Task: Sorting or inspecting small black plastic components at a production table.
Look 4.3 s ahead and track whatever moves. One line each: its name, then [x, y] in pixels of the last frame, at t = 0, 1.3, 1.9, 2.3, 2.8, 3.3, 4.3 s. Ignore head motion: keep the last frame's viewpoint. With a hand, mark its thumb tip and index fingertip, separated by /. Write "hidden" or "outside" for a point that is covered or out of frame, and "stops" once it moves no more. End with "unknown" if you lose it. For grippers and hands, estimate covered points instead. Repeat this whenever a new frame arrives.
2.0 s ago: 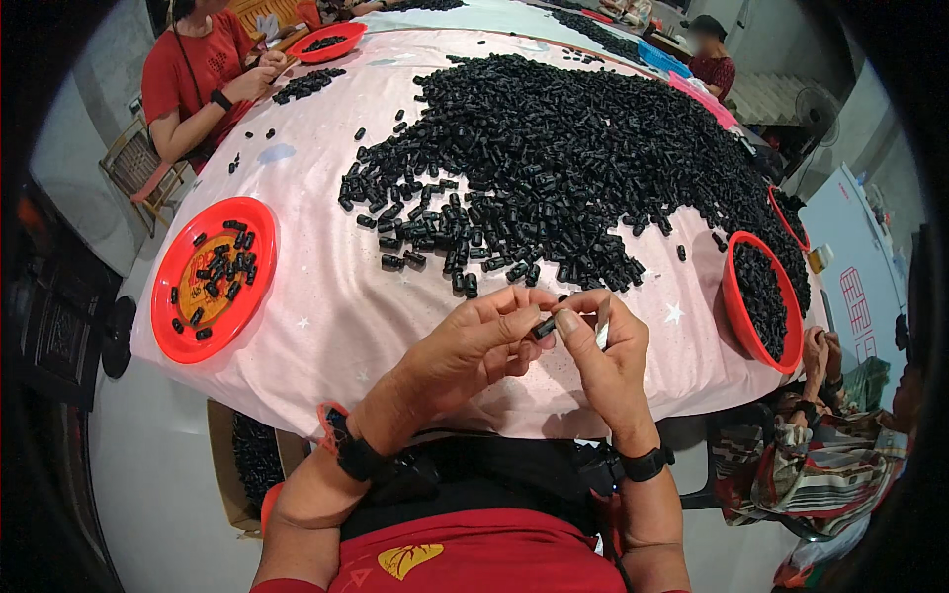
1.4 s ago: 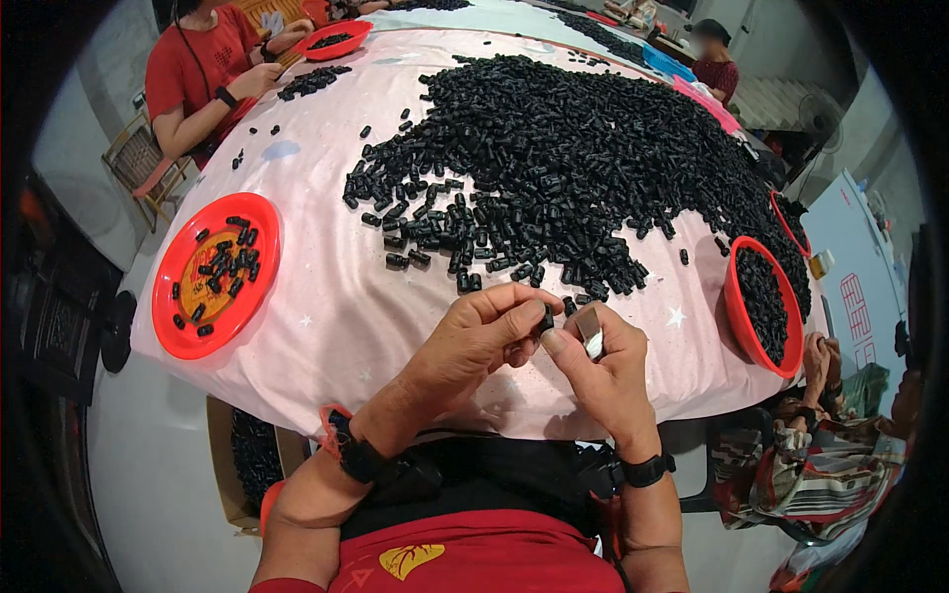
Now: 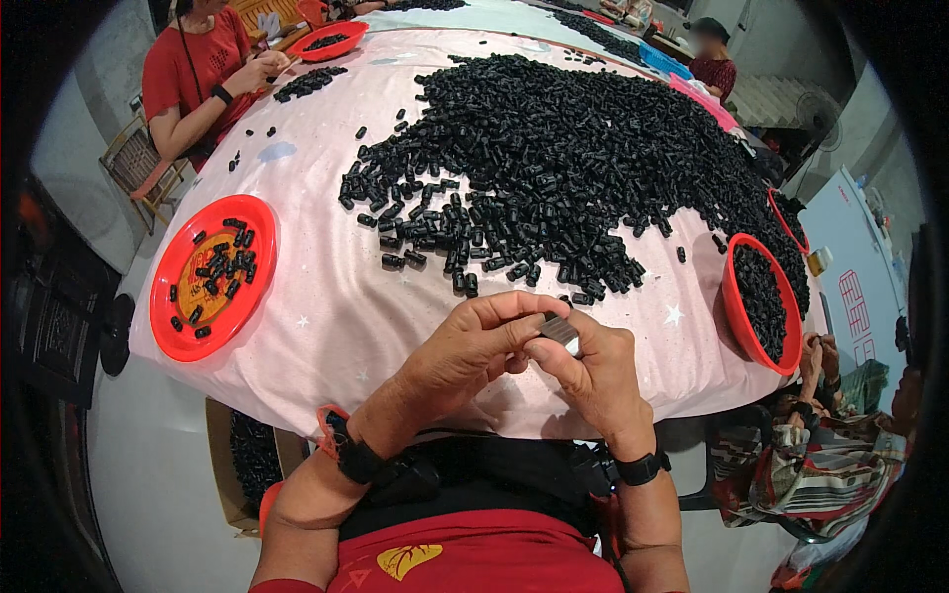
metal trimming blade with white wrapped handle: [562, 334] [609, 332] [575, 337] [572, 336] [570, 337] [568, 336] [560, 339]
small black plastic component: [547, 319] [549, 329] [554, 340] [556, 342] [552, 343] [552, 344] hidden
right hand: [524, 351]/[547, 329] [573, 314]/[565, 309] [522, 360]/[556, 336] [522, 360]/[556, 339] [520, 362]/[552, 332] [519, 362]/[557, 340] [516, 357]/[547, 332]

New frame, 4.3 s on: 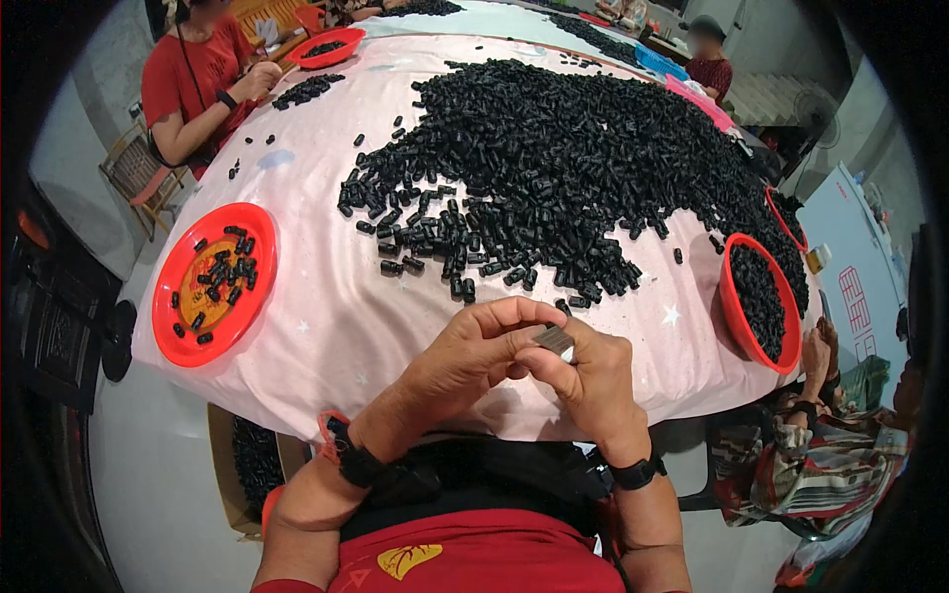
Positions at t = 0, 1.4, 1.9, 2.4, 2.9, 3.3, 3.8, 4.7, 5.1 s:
metal trimming blade with white wrapped handle: [558, 342] [622, 342] [599, 335] [583, 336] [580, 340] [573, 343] [573, 344] [613, 342] [614, 336]
small black plastic component: hidden [580, 311] [579, 329] [567, 339] [564, 344] [562, 348] [562, 350] [561, 331] [480, 245]
left hand: [539, 334]/[560, 320] [570, 303]/[583, 307] [561, 319]/[583, 315] [553, 327]/[575, 320] [551, 333]/[573, 330] [548, 337]/[570, 331] [547, 336]/[568, 334] [548, 325]/[567, 331] [459, 241]/[483, 244]
right hand: [515, 361]/[545, 336] [582, 334]/[594, 326] [555, 350]/[586, 342] [540, 355]/[574, 347] [536, 361]/[567, 348] [532, 363]/[566, 346] [532, 365]/[567, 353] [562, 338]/[570, 315] [576, 316]/[571, 314]

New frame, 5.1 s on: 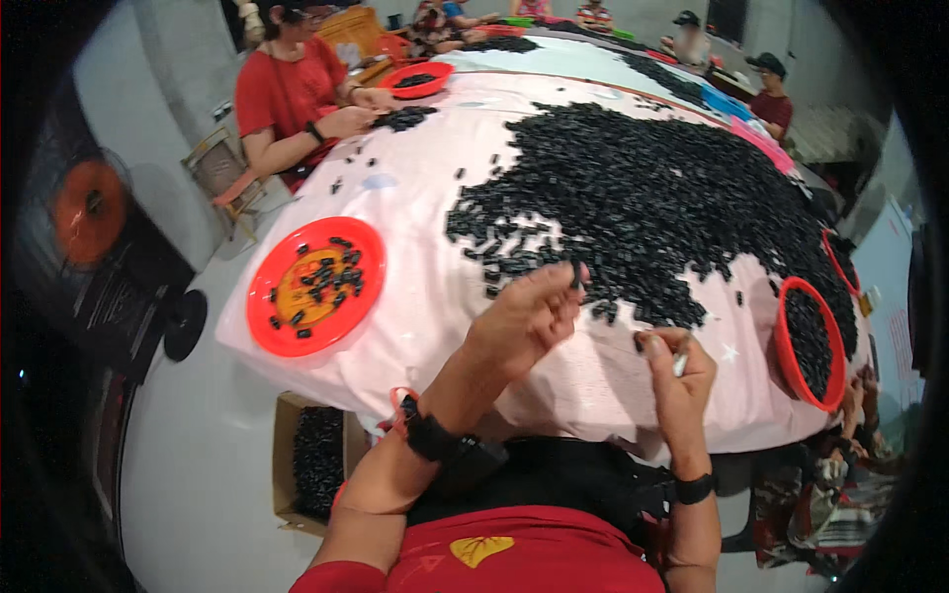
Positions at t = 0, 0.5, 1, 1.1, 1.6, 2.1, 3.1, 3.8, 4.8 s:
metal trimming blade with white wrapped handle: [681, 360] [678, 350] [677, 346] [675, 348] [657, 350] [645, 355] [675, 360] [650, 359] [647, 361]
small black plastic component: hidden hidden hidden hidden hidden hidden [633, 346] [634, 361] [633, 366]
left hand: [560, 271]/[579, 275] [343, 225]/[352, 221] [574, 332]/[570, 311] [574, 331]/[570, 314] [556, 314]/[555, 301] [556, 312]/[557, 304] [624, 343]/[632, 337] [624, 355]/[641, 349] [628, 355]/[642, 353]
right hand: [651, 341]/[647, 340] [648, 341]/[648, 349] [652, 341]/[651, 349] [648, 343]/[648, 350] [635, 350]/[634, 349] [623, 357]/[623, 358] [641, 353]/[643, 328] [612, 376]/[640, 368] [608, 381]/[642, 371]

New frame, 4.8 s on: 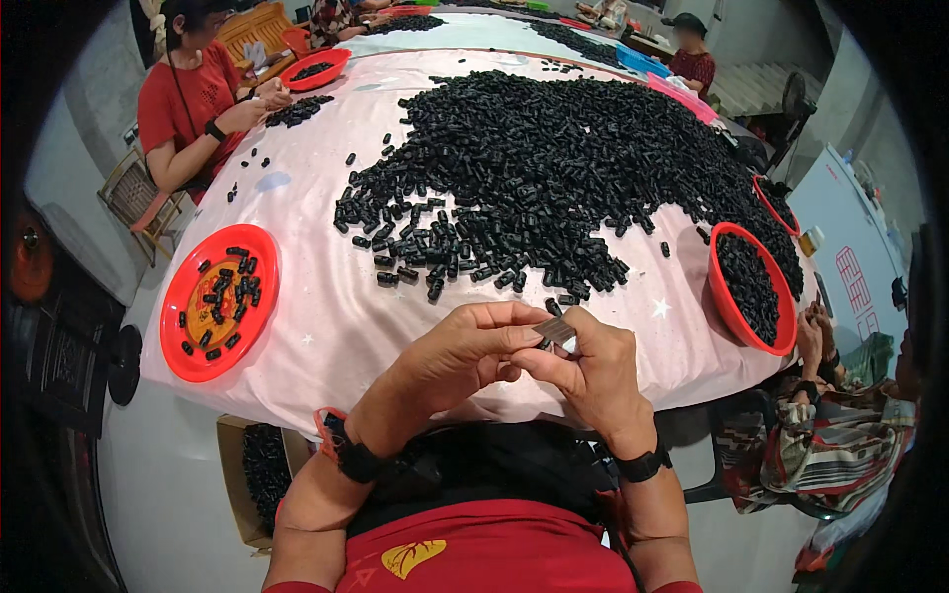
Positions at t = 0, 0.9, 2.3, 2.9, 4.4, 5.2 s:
metal trimming blade with white wrapped handle: [559, 334] [563, 337] [586, 346] [579, 340] [558, 334] [561, 335]
small black plastic component: [543, 341] [544, 344] [533, 330] [537, 317] hidden [545, 341]
left hand: [533, 331]/[553, 325] [534, 330]/[554, 324] [526, 317]/[540, 314] [523, 316]/[543, 305] unknown
right hand: [516, 361]/[557, 344] [518, 363]/[559, 348] [543, 343]/[551, 316] [536, 340]/[554, 333] [515, 359]/[560, 348] [517, 360]/[563, 347]

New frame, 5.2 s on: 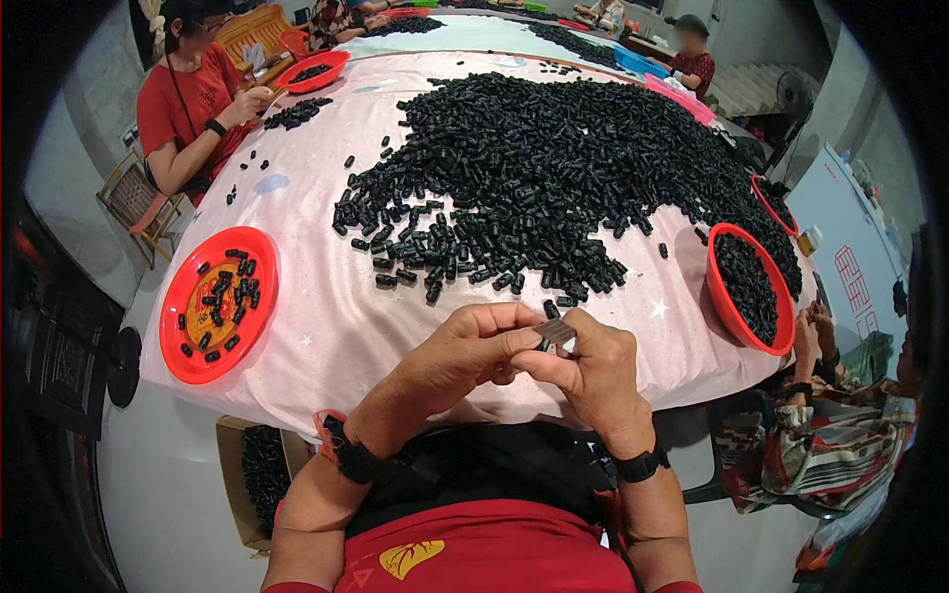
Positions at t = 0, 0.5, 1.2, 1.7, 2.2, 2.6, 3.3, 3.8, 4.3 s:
metal trimming blade with white wrapped handle: [559, 337] [558, 336] [584, 338] [587, 332] [580, 339] [563, 329] stops
small black plastic component: [543, 342] [542, 344] [532, 343] [533, 333] [536, 314] [536, 327] [541, 334] stops
left hand: [537, 331]/[551, 336] [536, 329]/[550, 334] [528, 325]/[542, 336] [522, 317]/[539, 330] [520, 308]/[540, 299] [528, 315]/[551, 310] [531, 327]/[553, 314] stops
right hand: [514, 361]/[561, 348] [516, 362]/[560, 349] [542, 335]/[549, 311] [546, 335]/[547, 316] [536, 339]/[550, 328] [526, 346]/[549, 335] [517, 355]/[556, 336] [514, 354]/[557, 342] [515, 356]/[560, 343]

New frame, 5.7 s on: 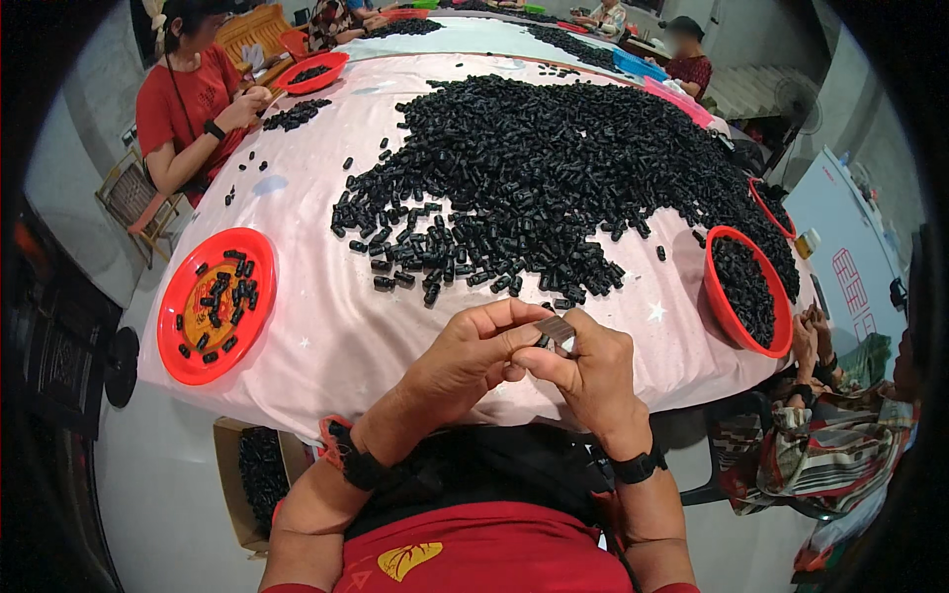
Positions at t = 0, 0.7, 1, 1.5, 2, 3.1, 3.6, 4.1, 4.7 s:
metal trimming blade with white wrapped handle: [558, 332] [586, 328] [590, 332] [595, 335] [567, 335] [566, 335] [571, 337] [603, 331] [597, 335]
small black plastic component: [543, 341] [533, 341] [534, 333] [538, 316] [537, 329] [547, 337] [540, 327] [544, 341] [538, 341]
right hand: [515, 359]/[557, 346] [543, 328]/[542, 317] [550, 327]/[543, 319] [553, 325]/[555, 324] [525, 352]/[551, 339] [525, 355]/[556, 345] [533, 349]/[558, 339] [559, 326]/[555, 317] [554, 328]/[550, 319]

